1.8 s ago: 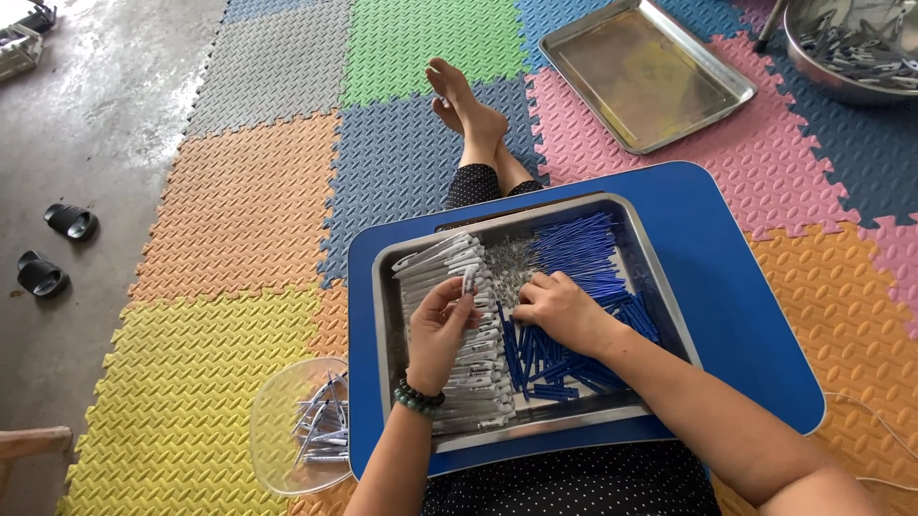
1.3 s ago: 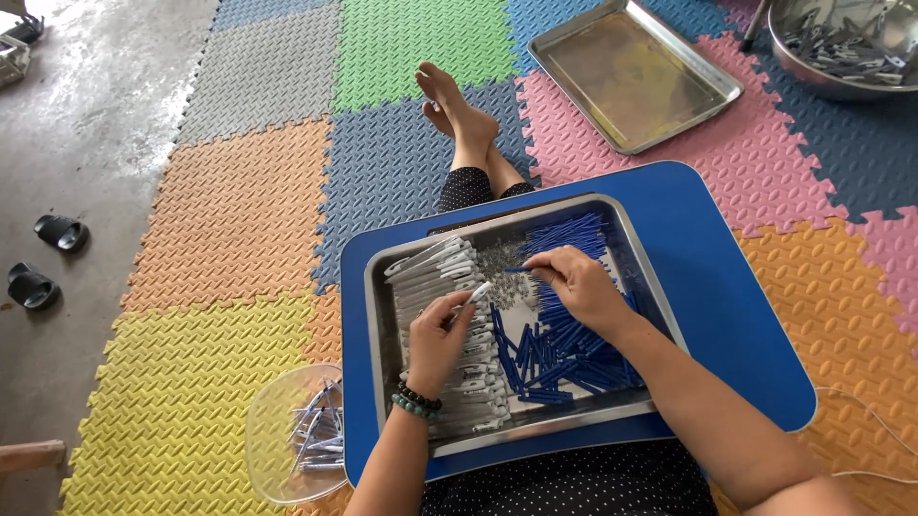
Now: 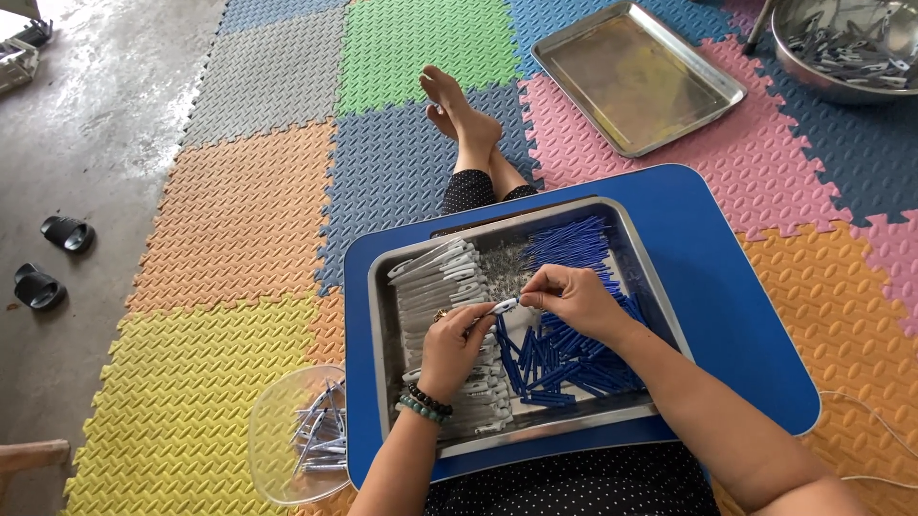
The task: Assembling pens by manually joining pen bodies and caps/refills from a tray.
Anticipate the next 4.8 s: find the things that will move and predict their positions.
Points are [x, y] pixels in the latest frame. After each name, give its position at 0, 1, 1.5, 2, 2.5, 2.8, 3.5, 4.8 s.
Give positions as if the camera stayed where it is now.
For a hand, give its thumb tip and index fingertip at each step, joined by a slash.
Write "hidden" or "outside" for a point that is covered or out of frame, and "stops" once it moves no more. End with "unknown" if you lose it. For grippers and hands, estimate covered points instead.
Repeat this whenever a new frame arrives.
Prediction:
white pen barrel: [495, 310] [503, 302] [505, 303] [341, 317] hidden hidden hidden hidden
white pen barrel: hidden hidden hidden hidden hidden hidden [503, 303] [462, 283]
left hand: [491, 316]/[495, 303] [484, 318]/[489, 311] [483, 316]/[492, 315] [330, 350]/[334, 339] [412, 366]/[412, 354] [440, 367]/[437, 359] [517, 317]/[505, 306] [462, 295]/[457, 270]
right hand: [524, 297]/[523, 296] [531, 283]/[531, 294] [531, 285]/[528, 293] [528, 298]/[533, 293] [530, 297]/[535, 294] [537, 282]/[530, 265] [535, 276]/[537, 266] [573, 282]/[579, 277]

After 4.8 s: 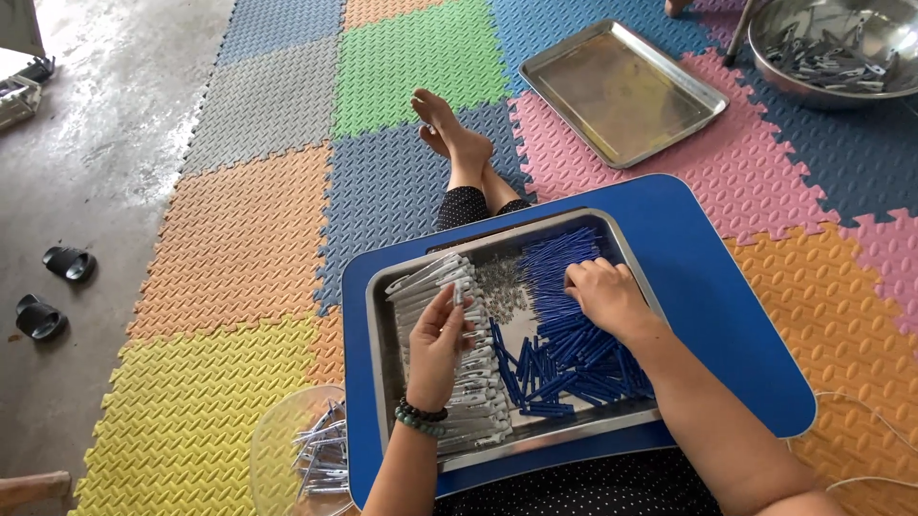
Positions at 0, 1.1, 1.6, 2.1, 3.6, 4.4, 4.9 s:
white pen barrel: [458, 297] [482, 311] [492, 318] [483, 307] [491, 311] [498, 319] [502, 319]
left hand: [458, 308]/[453, 284] [480, 319]/[481, 308] [487, 325]/[490, 311] [479, 321]/[482, 303] [479, 321]/[486, 309] [488, 328]/[491, 317] [491, 329]/[494, 319]
right hand: [568, 291]/[574, 287] [534, 286]/[527, 286] [526, 289]/[513, 287] [529, 283]/[516, 238] [530, 283]/[529, 281] [522, 304]/[526, 316] [520, 298]/[533, 330]

